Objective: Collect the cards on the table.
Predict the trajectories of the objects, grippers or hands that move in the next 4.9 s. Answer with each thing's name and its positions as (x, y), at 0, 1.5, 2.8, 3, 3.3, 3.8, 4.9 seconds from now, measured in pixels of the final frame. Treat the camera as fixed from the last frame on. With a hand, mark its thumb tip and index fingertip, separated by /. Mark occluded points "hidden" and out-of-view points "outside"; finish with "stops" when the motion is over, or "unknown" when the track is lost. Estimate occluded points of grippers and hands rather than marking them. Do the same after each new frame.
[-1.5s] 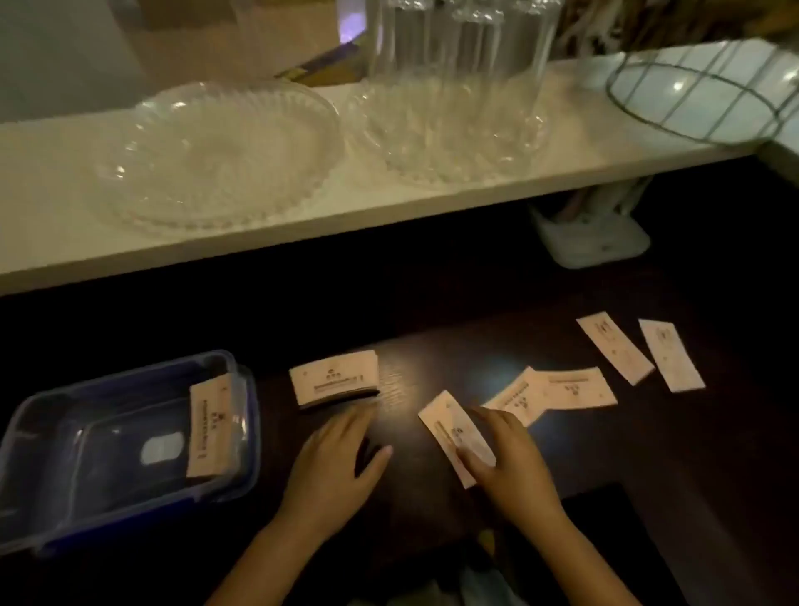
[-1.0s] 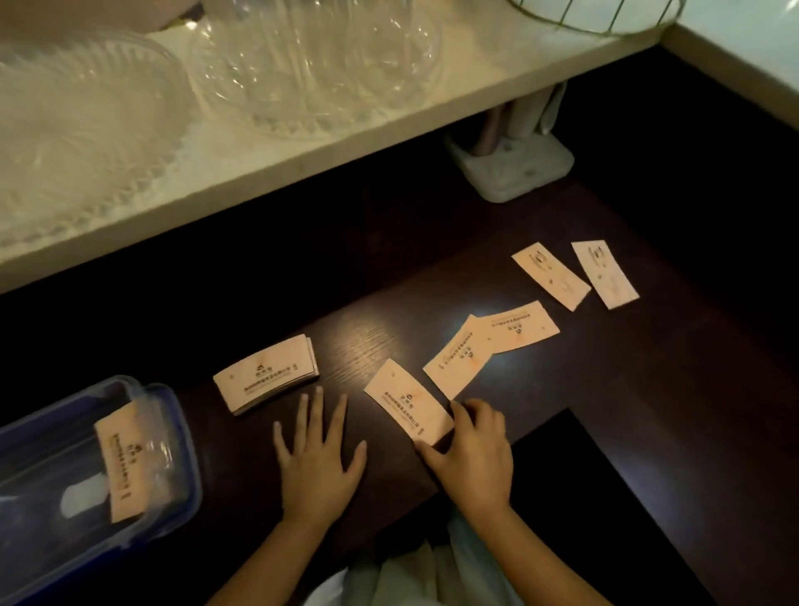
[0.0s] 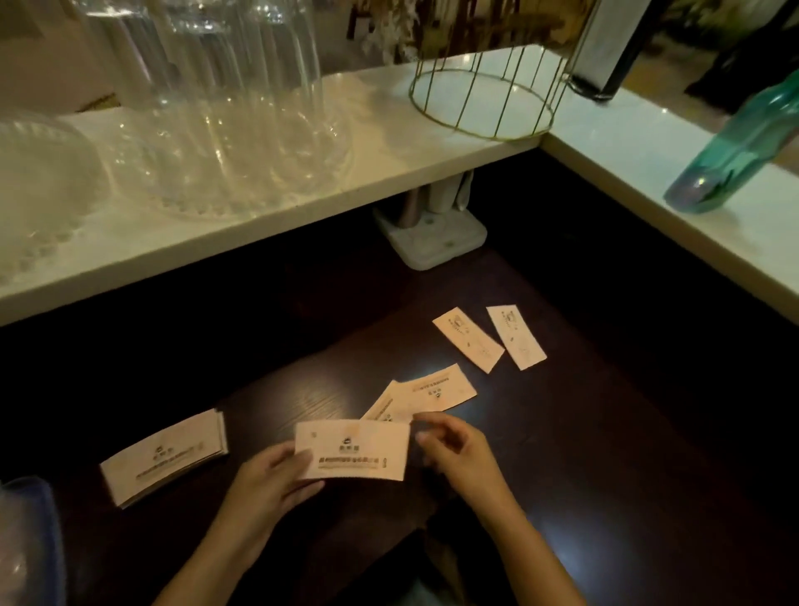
pink printed card: (352, 450) (439, 336) (369, 327) (367, 328) (376, 320) (260, 385) (273, 382)
pink printed card: (388, 405) (388, 405) (388, 405) (388, 405) (388, 405) (381, 428) (348, 386)
pink printed card: (468, 340) (468, 340) (465, 328) (496, 293) (414, 353) (302, 408) (286, 420)
pink printed card: (516, 336) (519, 308) (390, 347) (388, 347) (393, 328) (278, 390) hidden
left hand: (307, 454)/(316, 446) (413, 348)/(418, 339) (355, 360)/(357, 346) (355, 360)/(357, 346) (366, 362)/(368, 347) (262, 437)/(258, 418) (281, 436)/(272, 416)
right hand: (418, 436)/(412, 420) (540, 317)/(546, 315) (504, 360)/(485, 334) (517, 303)/(518, 305) (450, 348)/(452, 349) (387, 426)/(355, 392) (370, 382)/(378, 383)

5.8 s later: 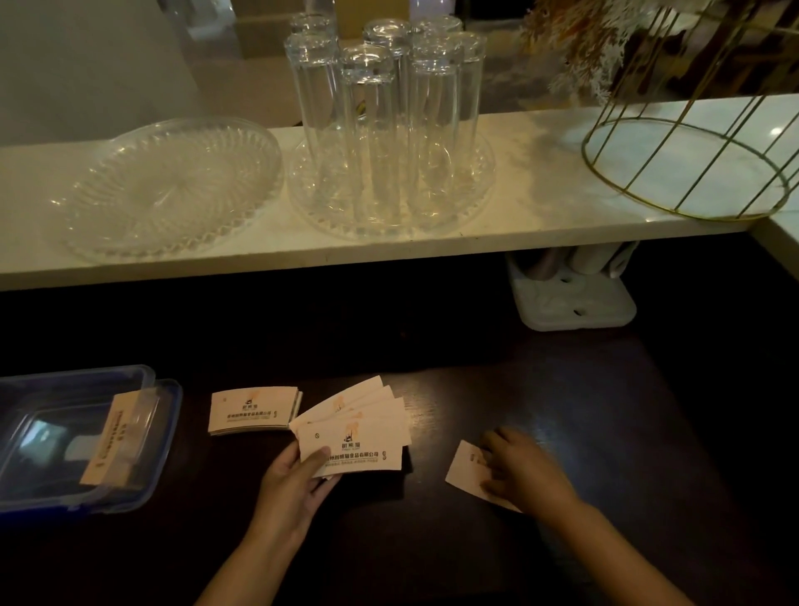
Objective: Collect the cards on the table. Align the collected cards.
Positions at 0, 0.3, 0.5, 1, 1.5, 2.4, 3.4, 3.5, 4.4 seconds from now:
pink printed card: (487, 476) (477, 465) (444, 419) (371, 463) hidden hidden hidden hidden hidden
stack of pink printed cards: (255, 410) (255, 410) (255, 410) (255, 410) (255, 410) (255, 410) (265, 427) (269, 436) (326, 466)
left hand: (328, 453)/(324, 430) (325, 457)/(321, 434) (332, 455)/(329, 431) (347, 469)/(346, 438) (316, 463)/(335, 469) (259, 463)/(254, 438) (225, 441)/(227, 409) (235, 449)/(236, 411) (280, 444)/(285, 422)
right hand: (482, 478)/(479, 446) (484, 436)/(472, 407) (470, 421)/(486, 394) (387, 474)/(419, 385) (380, 490)/(370, 446) (331, 442)/(338, 423) (290, 432)/(299, 396) (295, 443)/(295, 387) (355, 489)/(351, 435)

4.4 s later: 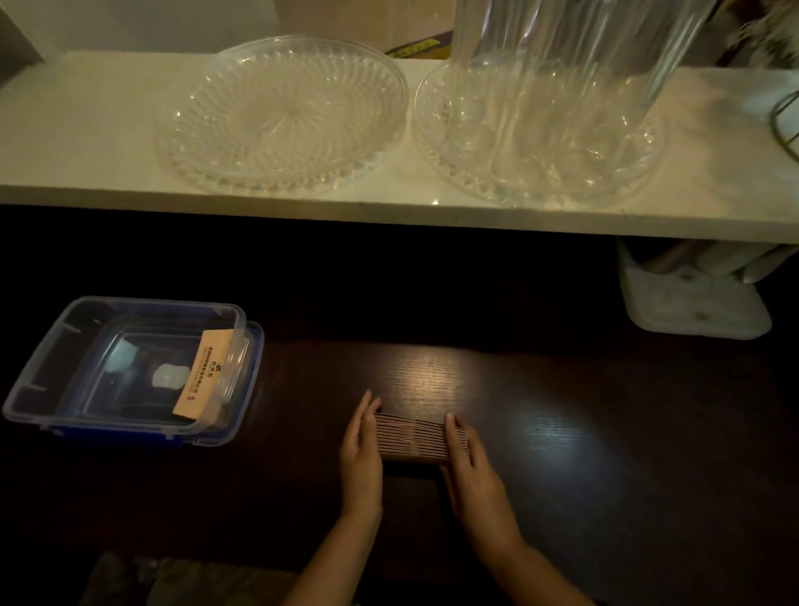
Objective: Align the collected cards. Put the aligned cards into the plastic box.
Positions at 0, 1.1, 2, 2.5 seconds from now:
stack of pink printed cards: (416, 440) (385, 446) (130, 359) (176, 375)
left hand: (371, 409)/(377, 388) (376, 440)/(382, 422) (113, 352)/(116, 342) (162, 368)/(173, 361)
right hand: (440, 466)/(446, 412) (395, 422)/(391, 409) (163, 384)/(165, 345) (175, 396)/(197, 369)

